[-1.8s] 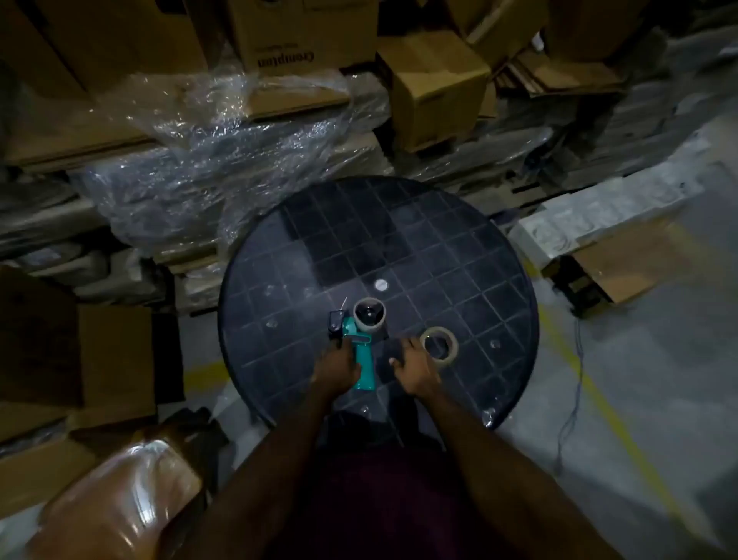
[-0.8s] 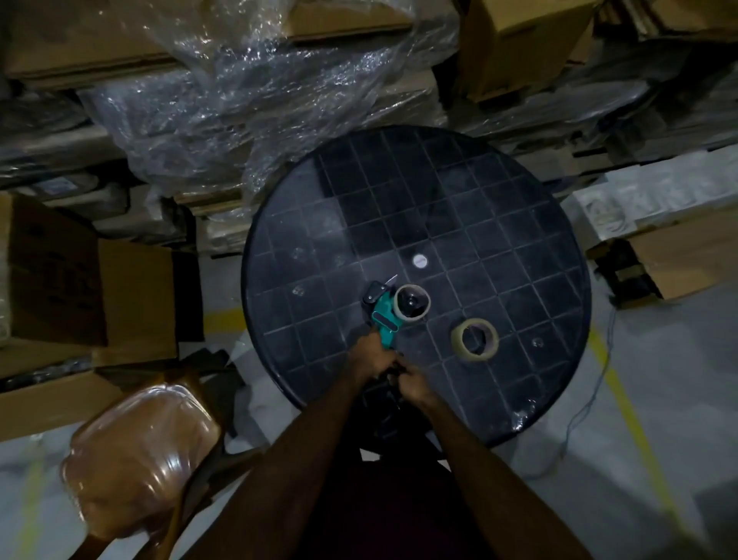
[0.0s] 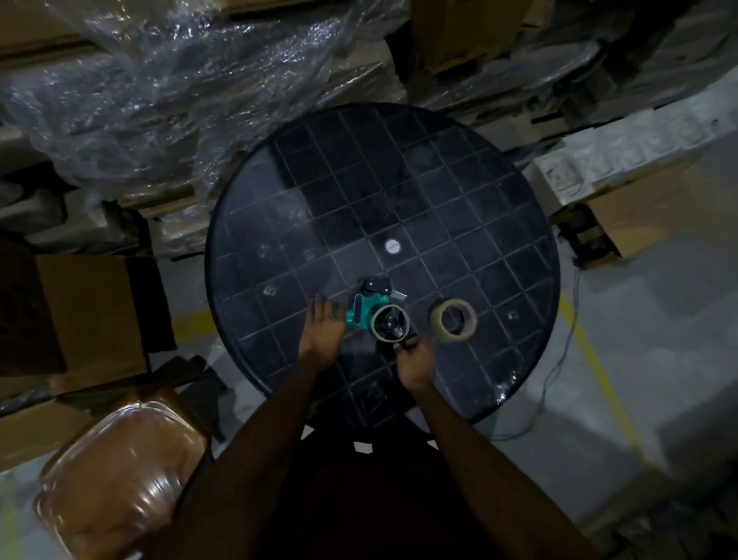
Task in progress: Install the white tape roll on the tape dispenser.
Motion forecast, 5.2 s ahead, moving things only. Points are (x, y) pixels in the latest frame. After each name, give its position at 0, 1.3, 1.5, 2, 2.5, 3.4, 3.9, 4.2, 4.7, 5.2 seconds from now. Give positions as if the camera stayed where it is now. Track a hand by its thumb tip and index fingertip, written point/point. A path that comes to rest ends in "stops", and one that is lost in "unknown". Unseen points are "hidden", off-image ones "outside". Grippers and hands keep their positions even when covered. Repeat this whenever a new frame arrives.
teal tape dispenser: (362, 313) (356, 313) (360, 316) (376, 298) (373, 296) (365, 301) (367, 301) (368, 302) (365, 303) (361, 324)
white tape roll: (390, 323) (377, 337) (380, 344) (389, 332) (393, 327) (386, 331) (388, 331) (389, 332) (386, 331) (382, 328)
left hand: (328, 334)/(335, 305) (370, 343)/(369, 345) (373, 351)/(370, 344) (380, 341)/(385, 330) (382, 338)/(396, 327) (381, 336)/(381, 326) (385, 335)/(382, 327) (386, 336)/(383, 331) (383, 335)/(379, 331) (368, 335)/(376, 330)
right hand: (396, 351)/(403, 352) (387, 336)/(383, 333) (388, 346)/(383, 343) (400, 337)/(397, 336) (406, 328)/(402, 319) (397, 332)/(395, 325) (398, 332)/(396, 324) (399, 332)/(396, 325) (392, 333)/(394, 326) (400, 323)/(390, 327)

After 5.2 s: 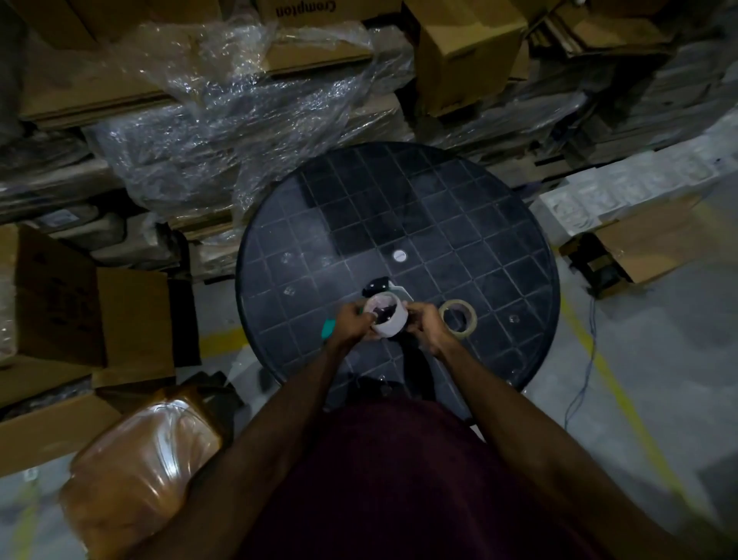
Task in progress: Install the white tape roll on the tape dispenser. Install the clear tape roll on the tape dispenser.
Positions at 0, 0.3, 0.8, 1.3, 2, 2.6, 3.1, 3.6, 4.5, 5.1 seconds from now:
teal tape dispenser: (367, 309) (381, 336) (385, 328) (397, 325) (405, 330) (406, 325) (397, 326) (392, 324) (388, 320) (386, 318)
white tape roll: (385, 314) (378, 310) (372, 303) (390, 295) (398, 296) (362, 302) (348, 307) (348, 276) stops
left hand: (373, 321)/(380, 317) (373, 280)/(389, 294) (371, 278)/(382, 291) (393, 275)/(394, 281) (399, 272)/(401, 285) (365, 280)/(363, 298) (369, 300)/(347, 306) (352, 309)/(336, 304) (392, 353)/(386, 337) (387, 350)/(379, 336)
right hand: (401, 307)/(393, 313) (399, 318)/(390, 297) (389, 296)/(388, 292) (406, 277)/(400, 280) (418, 276)/(415, 281) (433, 273)/(421, 285) (433, 285)/(415, 294) (428, 294)/(405, 300) (420, 278)/(398, 299) (422, 284)/(419, 301)

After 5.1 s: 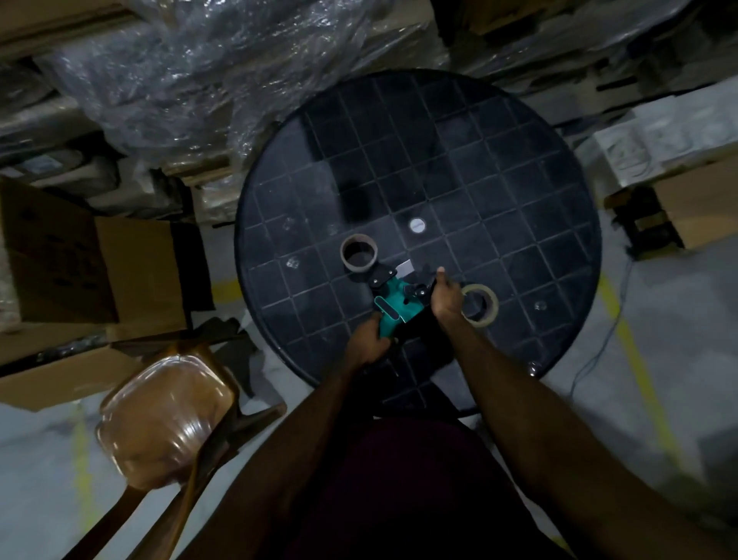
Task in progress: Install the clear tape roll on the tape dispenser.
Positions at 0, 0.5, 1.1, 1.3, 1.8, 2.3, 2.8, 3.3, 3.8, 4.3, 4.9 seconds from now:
clear tape roll: (477, 306) (473, 305) (448, 310) (443, 312) (440, 318) (422, 306) (423, 297) (418, 286) (419, 275) stops
left hand: (395, 343)/(387, 324) (409, 323)/(394, 319) (411, 317)/(413, 308) (416, 317)/(419, 309) (422, 310)/(415, 313) (408, 302)/(398, 301) (392, 296)/(393, 295) (389, 288)/(391, 284) (394, 283)/(394, 277) (406, 282)/(399, 262) (405, 283)/(404, 271)
right hand: (440, 269)/(435, 284) (453, 321)/(466, 313) (444, 334)/(441, 325) (434, 341)/(432, 314) (428, 344)/(425, 331) (437, 305)/(441, 296) (438, 289)/(436, 285) (435, 284)/(436, 273) (439, 269)/(431, 259) (427, 262)/(423, 252) (428, 273)/(433, 263)

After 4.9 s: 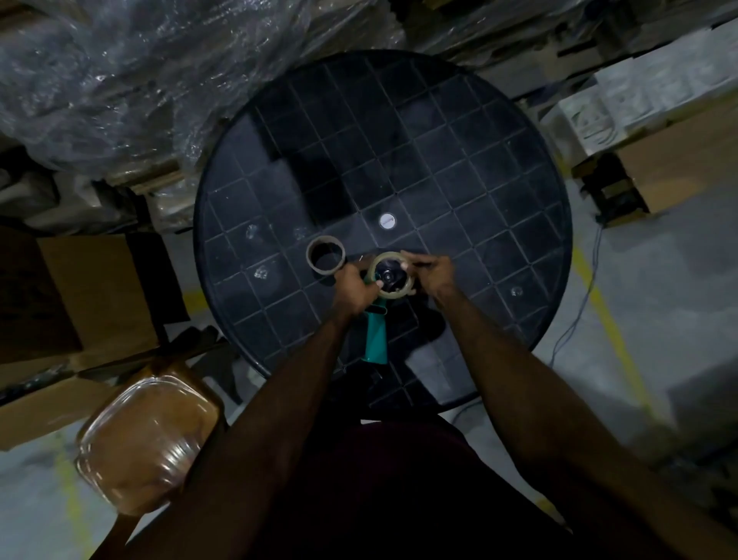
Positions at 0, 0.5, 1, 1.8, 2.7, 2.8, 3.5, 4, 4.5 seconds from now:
teal tape dispenser: (376, 307) (376, 307) (371, 308) (367, 310) (352, 302) (352, 300) (362, 317) stops
clear tape roll: (391, 275) (391, 275) (392, 277) (389, 283) (387, 287) (390, 285) (401, 301) stops
left hand: (380, 286)/(377, 272) (380, 285)/(377, 269) (390, 299)/(374, 252) (388, 303)/(368, 263) (379, 298)/(343, 294) (379, 296)/(324, 301) (391, 317)/(378, 298) (385, 318)/(376, 305) (388, 318)/(377, 306)
right hand: (402, 272)/(407, 261) (401, 264)/(403, 260) (404, 266)/(405, 267) (401, 274)/(395, 283) stops

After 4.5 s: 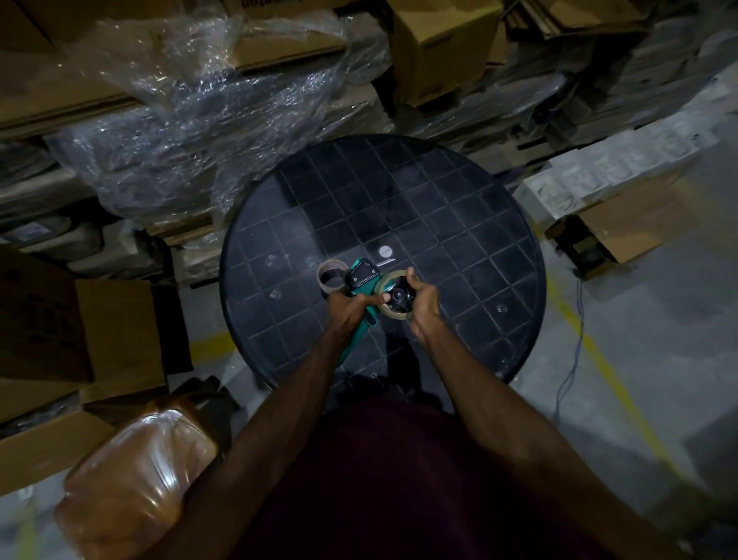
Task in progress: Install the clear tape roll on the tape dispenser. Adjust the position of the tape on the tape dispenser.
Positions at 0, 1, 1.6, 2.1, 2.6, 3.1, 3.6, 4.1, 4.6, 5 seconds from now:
teal tape dispenser: (367, 303) (366, 295) (365, 299) (367, 298) (365, 296) (379, 305) (382, 309) (386, 335) (379, 356) (369, 364)
clear tape roll: (398, 294) (395, 272) (393, 275) (393, 277) (394, 273) (409, 287) (412, 286) (405, 306) (381, 328) (365, 335)
left hand: (388, 301)/(379, 295) (386, 282)/(376, 278) (385, 284)/(373, 281) (388, 285)/(374, 288) (388, 285)/(370, 286) (393, 290)/(392, 305) (390, 292)/(385, 275) (378, 310)/(373, 316) (369, 331)/(355, 334) (353, 346)/(344, 348)
right hand: (403, 269)/(391, 286) (407, 271)/(395, 274) (416, 261)/(394, 269) (414, 262)/(393, 270) (409, 257)/(391, 267) (430, 266)/(402, 278) (430, 265)/(411, 282) (417, 281)/(395, 302) (362, 339)/(379, 323) (363, 376)/(365, 354)

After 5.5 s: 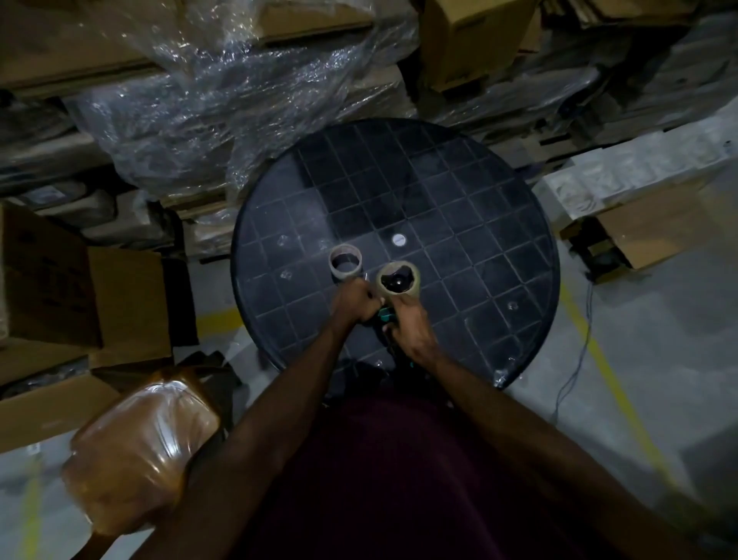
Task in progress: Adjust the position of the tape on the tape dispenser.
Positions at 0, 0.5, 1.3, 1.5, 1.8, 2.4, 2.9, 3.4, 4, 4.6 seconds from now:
teal tape dispenser: (386, 313) (396, 289) (399, 292) (398, 297) (393, 308) (388, 311) (392, 305) (404, 314) (405, 322) (404, 331)
clear tape roll: (398, 281) (412, 253) (418, 255) (412, 262) (405, 277) (397, 283) (401, 278) (414, 289) (424, 303) hidden
left hand: (379, 301)/(375, 308) (390, 276)/(387, 275) (397, 279)/(395, 275) (393, 282)/(390, 283) (385, 295)/(380, 298) (374, 300)/(374, 281) (385, 296)/(376, 289) (378, 306)/(368, 293) (371, 294)/(368, 299) (385, 299)/(379, 306)
right hand: (394, 327)/(389, 302) (404, 309)/(399, 278) (405, 311)/(404, 281) (399, 312)/(397, 283) (399, 318)/(389, 304) (396, 318)/(387, 308) (401, 313)/(397, 310) (405, 317)/(410, 298) (401, 319)/(407, 317) (398, 325)/(407, 331)

